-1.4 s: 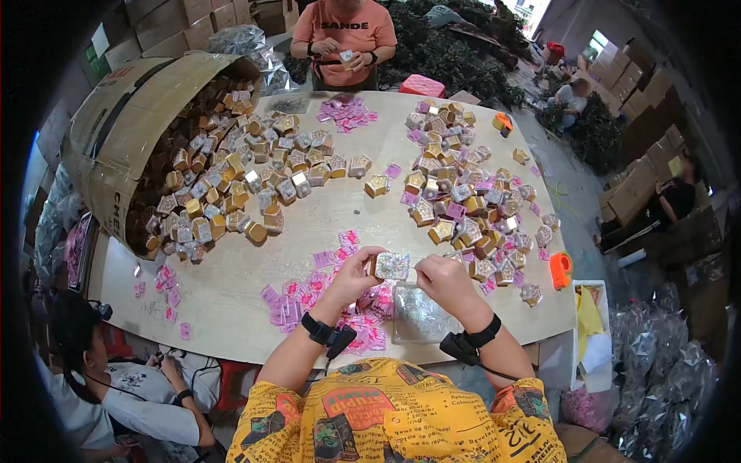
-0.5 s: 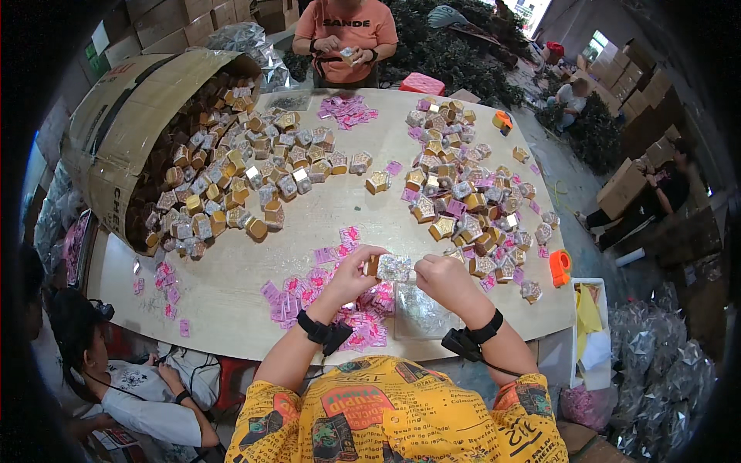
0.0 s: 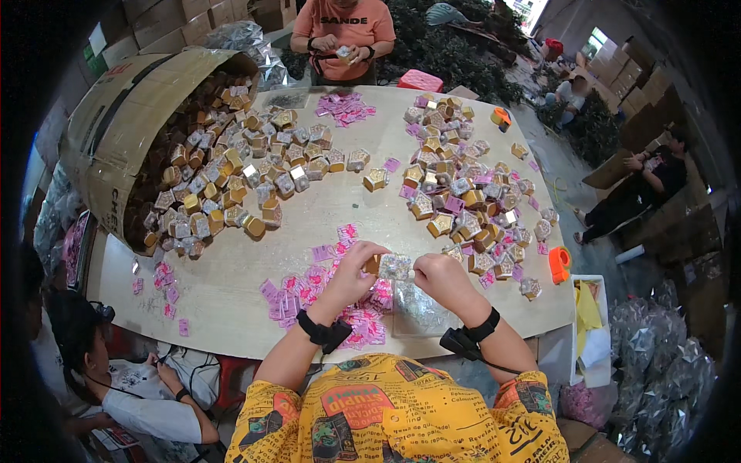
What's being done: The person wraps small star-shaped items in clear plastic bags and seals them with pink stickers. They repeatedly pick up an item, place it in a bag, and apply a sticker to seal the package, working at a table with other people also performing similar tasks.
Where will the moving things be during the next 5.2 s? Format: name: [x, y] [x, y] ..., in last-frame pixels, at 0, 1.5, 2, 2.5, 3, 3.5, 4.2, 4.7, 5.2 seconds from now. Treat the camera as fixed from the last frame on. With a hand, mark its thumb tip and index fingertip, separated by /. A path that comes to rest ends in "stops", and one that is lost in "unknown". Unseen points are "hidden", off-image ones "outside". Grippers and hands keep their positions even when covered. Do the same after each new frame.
gold house-shaped ornament: [391, 266] [357, 276] [364, 288] [361, 305] [355, 316] [356, 319] [359, 292] stops
left hand: [371, 276]/[386, 253] [341, 257]/[360, 258] [368, 287]/[375, 275] [369, 296]/[369, 292] [362, 292]/[364, 293] [363, 297]/[366, 297] [350, 269]/[358, 270] stops
right hand: [420, 272]/[419, 270] [389, 281]/[389, 278] [379, 281]/[376, 277] [380, 293]/[378, 295] [379, 302]/[379, 296] [375, 297]/[374, 295] [399, 300]/[400, 296] [390, 302]/[394, 298] [389, 303]/[392, 299]

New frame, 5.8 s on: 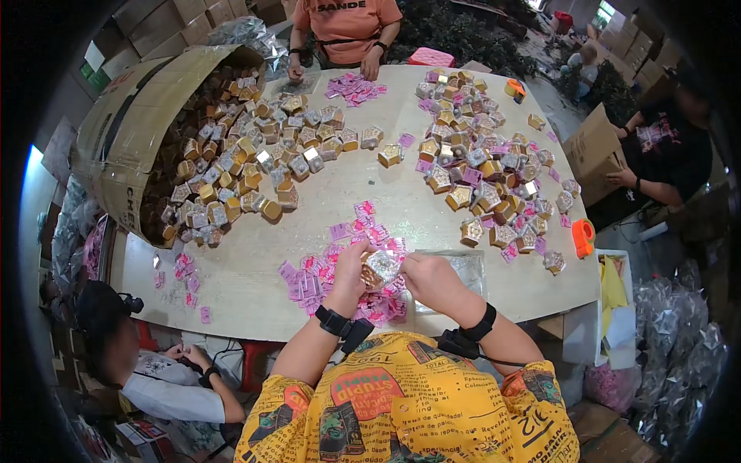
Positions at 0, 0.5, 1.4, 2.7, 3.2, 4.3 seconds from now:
gold house-shaped ornament: [380, 269] [384, 269] [384, 260] [401, 276] [405, 280] hidden
left hand: [365, 242]/[373, 248] [372, 242]/[377, 247] [384, 269]/[383, 249] [401, 291]/[400, 262] [406, 297]/[405, 269] [371, 266]/[369, 257]
right hand: [408, 276]/[408, 272] [412, 277]/[411, 274] [412, 267]/[413, 264] [426, 273]/[428, 275] [424, 281]/[428, 281] [426, 289]/[427, 284]

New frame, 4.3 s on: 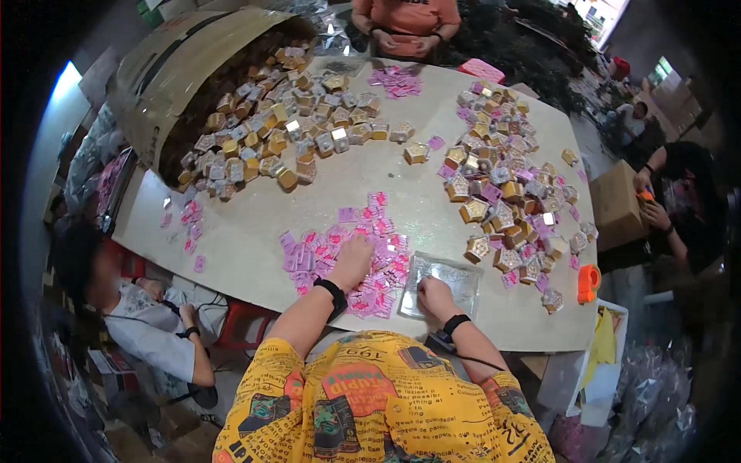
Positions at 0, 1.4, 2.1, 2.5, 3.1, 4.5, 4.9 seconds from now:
pink label tag: hidden [408, 261] [431, 277] [435, 279] [435, 281] hidden [387, 275]
left hand: [370, 257]/[370, 247] [417, 266]/[415, 268] [428, 278]/[436, 276] [431, 280]/[439, 275] [435, 281]/[436, 281] [406, 274]/[413, 269] [383, 275]/[380, 275]
right hand: [419, 293]/[421, 288] [446, 285]/[449, 282] [445, 289]/[449, 284] [445, 286]/[449, 283] [438, 283]/[436, 281] [408, 275]/[406, 278] [390, 277]/[391, 276]

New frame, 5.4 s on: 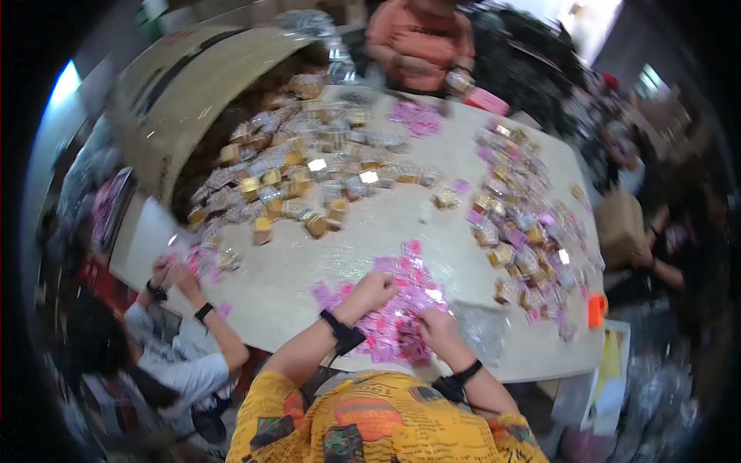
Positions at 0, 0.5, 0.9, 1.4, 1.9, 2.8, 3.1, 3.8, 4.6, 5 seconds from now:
gold house-shaped ornament: [337, 211] [331, 198] [405, 250] [421, 267] [427, 274] [438, 281] [441, 284] [446, 291] [455, 307] [463, 307]
left hand: [398, 290]/[389, 291] [346, 222]/[346, 210] [393, 248]/[399, 242] [405, 260]/[416, 257] [410, 266]/[419, 262] [423, 273]/[421, 267] [428, 275]/[426, 270] [429, 279]/[436, 277] [436, 294]/[446, 293] [441, 294]/[449, 294]
right hand: [420, 324]/[418, 318] [434, 329]/[434, 327] [442, 282]/[442, 282] [448, 284]/[450, 282] [452, 291]/[454, 288] [461, 298]/[464, 301] [464, 299]/[468, 302] [465, 302]/[466, 299] [472, 313]/[476, 313] [475, 313]/[479, 314]

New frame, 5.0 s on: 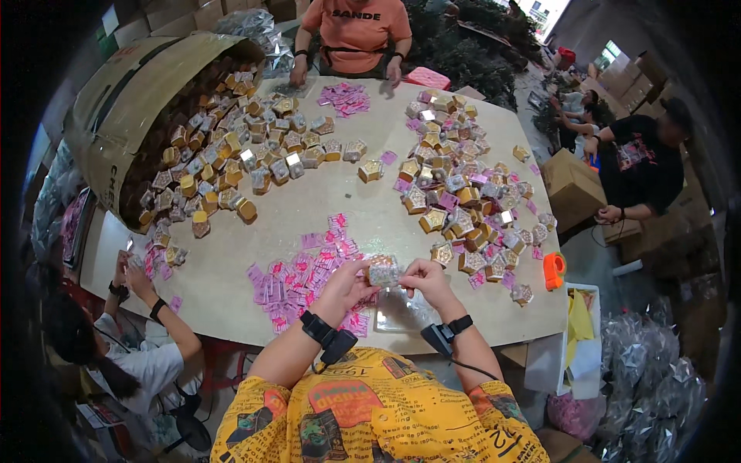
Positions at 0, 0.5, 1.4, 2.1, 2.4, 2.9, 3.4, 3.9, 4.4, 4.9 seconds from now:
gold house-shaped ornament: [382, 272] [421, 265] hidden hidden hidden hidden hidden hidden hidden hidden
pink label tag: [409, 289] [430, 281] hidden hidden hidden hidden hidden hidden hidden hidden
pink label tag: hidden hidden hidden hidden [340, 220] [344, 249] [379, 262] [388, 266] [377, 271] [364, 262]
left hand: [365, 263]/[376, 262] [389, 257]/[390, 261] [339, 225]/[337, 219] [334, 222]/[333, 219] [334, 216]/[330, 217] [348, 250]/[344, 249] [372, 273]/[369, 266] [389, 270]/[389, 262] [377, 273]/[379, 267] [355, 275]/[357, 268]
right hand: [400, 278]/[405, 279] [439, 257]/[441, 262] [404, 308]/[406, 307] [416, 314]/[414, 312] [416, 313]/[411, 308] [426, 263]/[428, 258] [404, 248]/[408, 243] [397, 259]/[400, 253] [388, 267]/[380, 259] [370, 268]/[367, 264]

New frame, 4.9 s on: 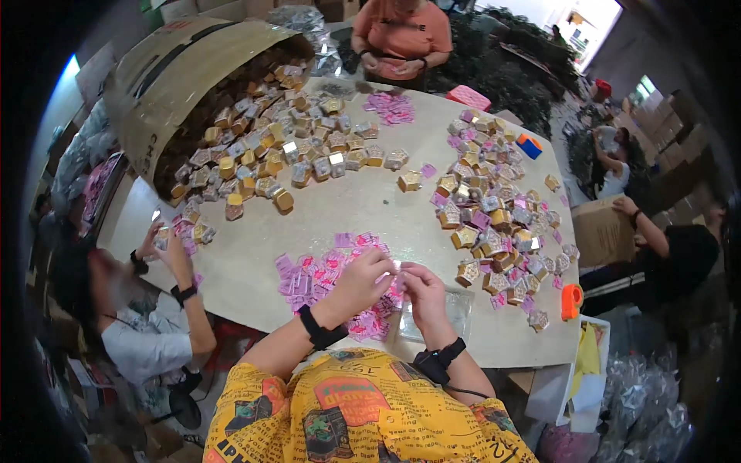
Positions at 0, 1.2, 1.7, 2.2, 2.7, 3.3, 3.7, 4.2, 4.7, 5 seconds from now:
gold house-shaped ornament: hidden [349, 220] [366, 215] [381, 210] [408, 239] [391, 251] [499, 279] stops
pink label tag: [396, 267] hidden hidden hidden [415, 266] [457, 291] [482, 305] [482, 305] [493, 302] hidden
left hand: [389, 278]/[392, 271] [372, 290]/[367, 295] [360, 228]/[362, 212] [382, 216]/[376, 201] [401, 226]/[410, 234] [392, 235]/[398, 245] [494, 285]/[493, 263] [474, 311]/[476, 302] [490, 313]/[493, 297] [423, 291]/[423, 275]
right hand: [403, 273]/[400, 269] [381, 302]/[379, 296] [397, 301]/[399, 300] [425, 295]/[426, 291] [425, 269]/[427, 265] [423, 299]/[424, 297] [453, 339]/[453, 337] [485, 363]/[486, 360] [490, 344]/[489, 340] [467, 328]/[464, 326]

